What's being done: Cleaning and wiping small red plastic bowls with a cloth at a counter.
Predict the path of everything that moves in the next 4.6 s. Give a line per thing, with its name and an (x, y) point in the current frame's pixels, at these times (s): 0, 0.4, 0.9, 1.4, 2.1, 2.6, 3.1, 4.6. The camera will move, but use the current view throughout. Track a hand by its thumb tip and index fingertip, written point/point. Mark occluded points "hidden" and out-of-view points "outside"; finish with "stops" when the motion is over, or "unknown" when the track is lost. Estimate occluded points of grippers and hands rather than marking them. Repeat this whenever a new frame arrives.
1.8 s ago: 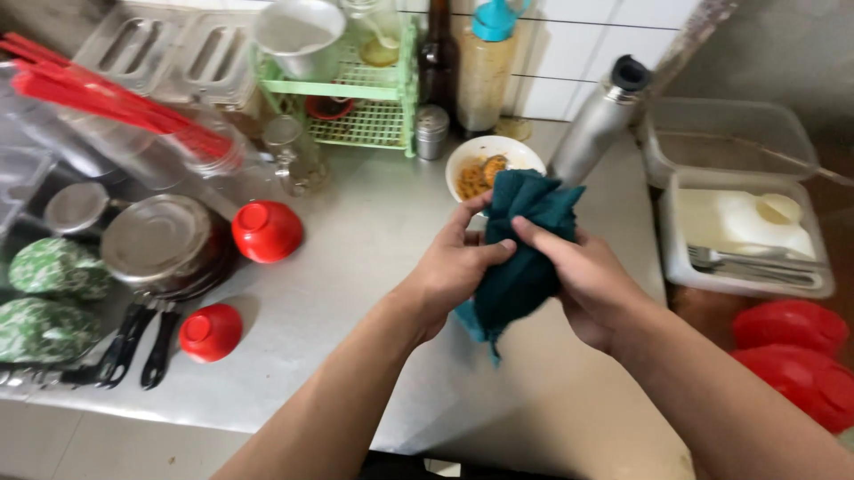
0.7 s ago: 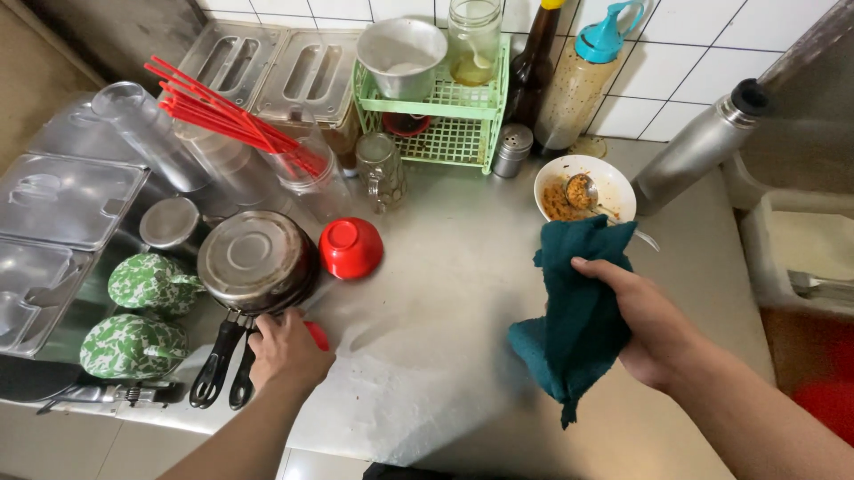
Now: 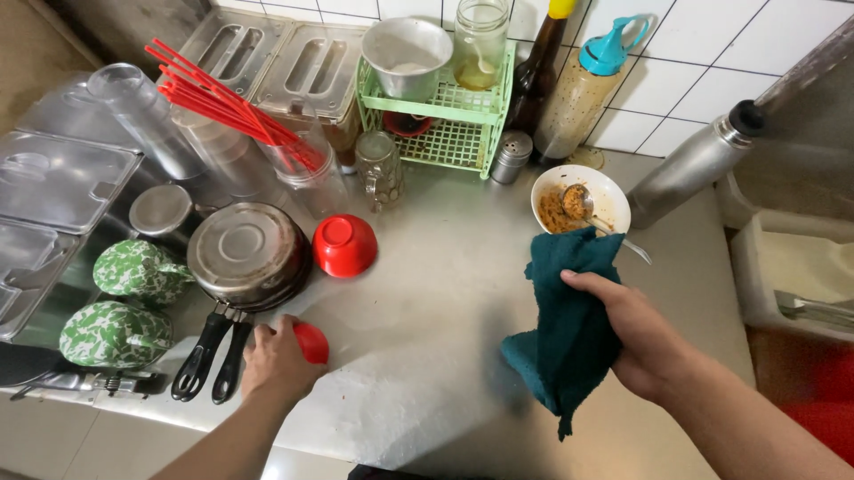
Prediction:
teal cloth: (570, 324) (562, 325) (518, 286) (540, 318) (544, 332) (535, 313) (530, 315) (440, 326)
small red plastic bowl: (307, 344) (333, 297) (479, 221) (494, 227) (495, 240) (493, 235) (492, 235) (457, 237)
left hand: (327, 373)/(292, 319) (351, 289)/(320, 275) (477, 179)/(497, 203) (521, 250)/(501, 193) (516, 234)/(488, 199) (496, 243)/(488, 195) (499, 217)/(484, 185) (460, 222)/(464, 216)
right hand: (568, 274)/(561, 295) (568, 254)/(556, 280) (499, 233)/(490, 239) (537, 224)/(513, 234) (517, 233)/(508, 239) (518, 217)/(506, 228) (517, 215)/(504, 231) (454, 247)/(445, 242)

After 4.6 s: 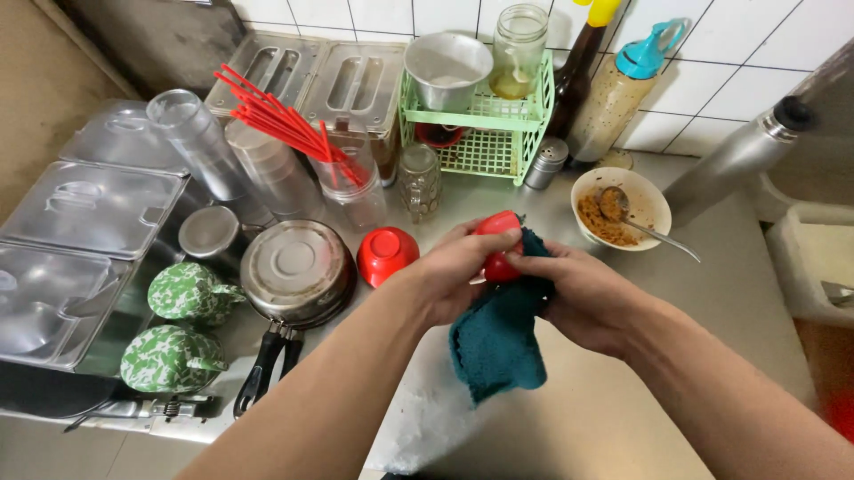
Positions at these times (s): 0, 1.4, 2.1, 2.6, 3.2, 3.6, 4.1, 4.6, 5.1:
teal cloth: (499, 331) (544, 327) (533, 330) (537, 327) (564, 234) (570, 231) (564, 333) (565, 358) (592, 362)
small red plastic bowl: (499, 245) (519, 253) (516, 256) (505, 259) (427, 235) (432, 224) (520, 251) (534, 279) (562, 292)
left hand: (512, 230)/(508, 225) (532, 253)/(514, 225) (529, 252)/(512, 210) (513, 229)/(504, 246) (403, 205)/(428, 223) (402, 192)/(441, 209) (538, 277)/(525, 202) (548, 302)/(530, 230) (577, 279)/(542, 262)
right hand: (511, 253)/(496, 249) (547, 233)/(520, 248) (535, 231)/(513, 248) (517, 256)/(507, 263) (614, 162)/(573, 171) (612, 144)/(563, 149) (556, 218)/(526, 241) (566, 257)/(531, 280) (597, 273)/(559, 290)

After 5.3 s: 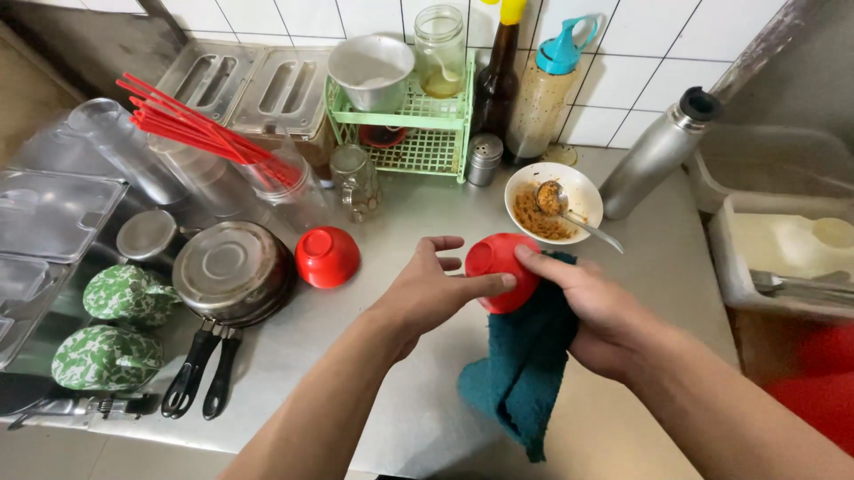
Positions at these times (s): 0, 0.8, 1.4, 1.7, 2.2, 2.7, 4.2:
teal cloth: (524, 357) (596, 334) (583, 342) (588, 339) (594, 338) (589, 326) (582, 329)
small red plastic bowl: (503, 272) (556, 260) (550, 276) (557, 276) (561, 274) (550, 258) (546, 252)
left hand: (510, 269)/(461, 242) (554, 227)/(528, 242) (551, 232)/(536, 259) (565, 261)/(540, 244) (570, 261)/(541, 242) (553, 237)/(542, 251) (533, 235)/(521, 211)
right hand: (527, 248)/(505, 266) (576, 255)/(551, 250) (570, 263)/(552, 272) (578, 246)/(552, 260) (581, 243)/(548, 261) (576, 241)/(544, 251) (576, 237)/(547, 239)

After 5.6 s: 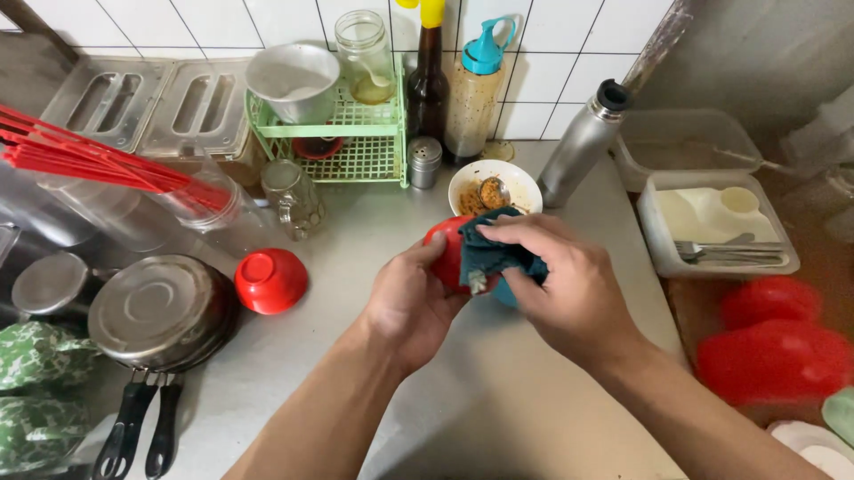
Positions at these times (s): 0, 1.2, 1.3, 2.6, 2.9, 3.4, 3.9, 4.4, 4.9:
teal cloth: (496, 249) (441, 267) (442, 268) (463, 275) (408, 286) (491, 260) (495, 273) (600, 272) (599, 265)
small red plastic bowl: (450, 253) (434, 312) (438, 313) (452, 312) (453, 302) (455, 284) (457, 285) (559, 279) (567, 302)
left hand: (438, 237)/(472, 230) (392, 240)/(460, 260) (398, 242)/(460, 261) (413, 229)/(482, 283) (378, 220)/(462, 269) (420, 251)/(460, 264) (421, 239)/(453, 258) (559, 262)/(533, 232) (586, 290)/(553, 289)
right hand: (506, 262)/(493, 227) (446, 256)/(471, 224) (449, 253)/(466, 229) (496, 258)/(472, 263) (426, 282)/(440, 240) (491, 250)/(462, 255) (493, 260)/(467, 265) (594, 247)/(561, 249) (591, 266)/(569, 278)

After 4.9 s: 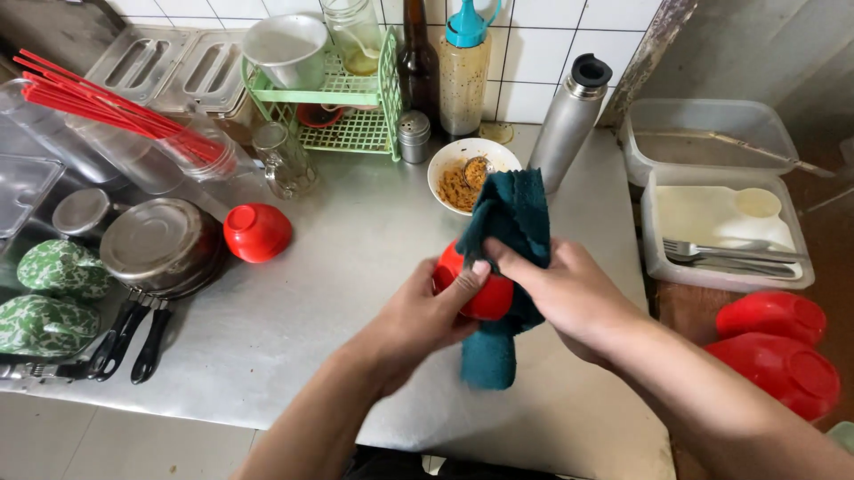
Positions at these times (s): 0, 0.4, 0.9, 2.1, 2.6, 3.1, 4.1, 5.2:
teal cloth: (511, 247) (520, 239) (516, 337) (481, 310) (474, 309) (484, 287) (456, 290) (365, 265)
small red plastic bowl: (474, 281) (462, 268) (490, 255) hidden hidden (751, 311) stops
red plastic bowl: (258, 231) (258, 231) (258, 231) (258, 231) (258, 231) (258, 231) (258, 231) (349, 215)
left hand: (483, 268)/(475, 269) (419, 245)/(486, 273) (431, 221)/(529, 250) (473, 244)/(495, 262) (461, 241)/(483, 261) (476, 239)/(509, 242) (262, 264)/(246, 200) (334, 163)/(389, 205)
right hand: (497, 246)/(484, 258) (502, 239)/(487, 243) (511, 270)/(504, 264) unknown

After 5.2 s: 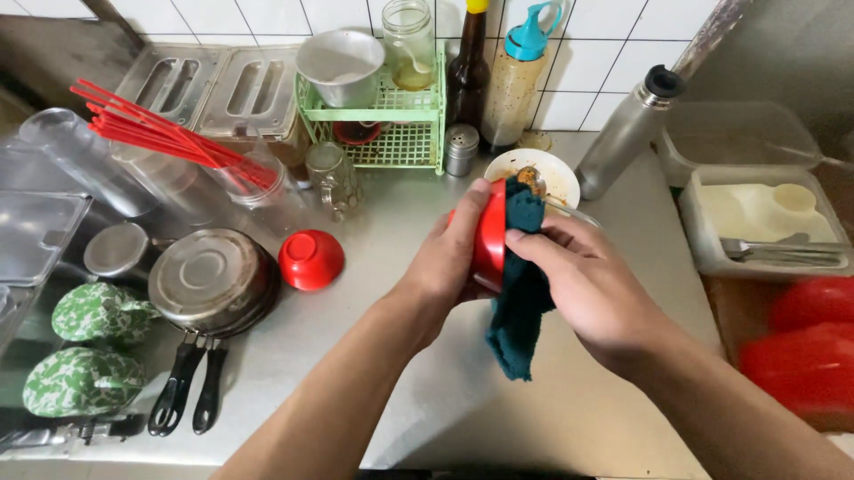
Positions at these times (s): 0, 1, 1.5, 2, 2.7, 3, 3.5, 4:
teal cloth: (520, 287) (646, 354) (656, 352) (665, 367) (585, 370) (571, 377) (508, 345) (459, 314)
red plastic bowl: (488, 236) (643, 302) (646, 297) (662, 302) (578, 303) (546, 299) (477, 263) (422, 224)
left hand: (484, 185)/(514, 222) (622, 277)/(563, 256) (575, 250)/(545, 287) (613, 281)/(530, 265) (536, 261)/(509, 285) (539, 320)/(488, 232) (483, 256)/(459, 249) (430, 218)/(432, 250)
right hand: (520, 238)/(499, 241) (620, 309)/(597, 300) (633, 294)/(600, 287) (642, 282)/(610, 290) (568, 298)/(548, 293) (552, 267)/(524, 295) (489, 285)/(482, 263) (448, 267)/(458, 241)

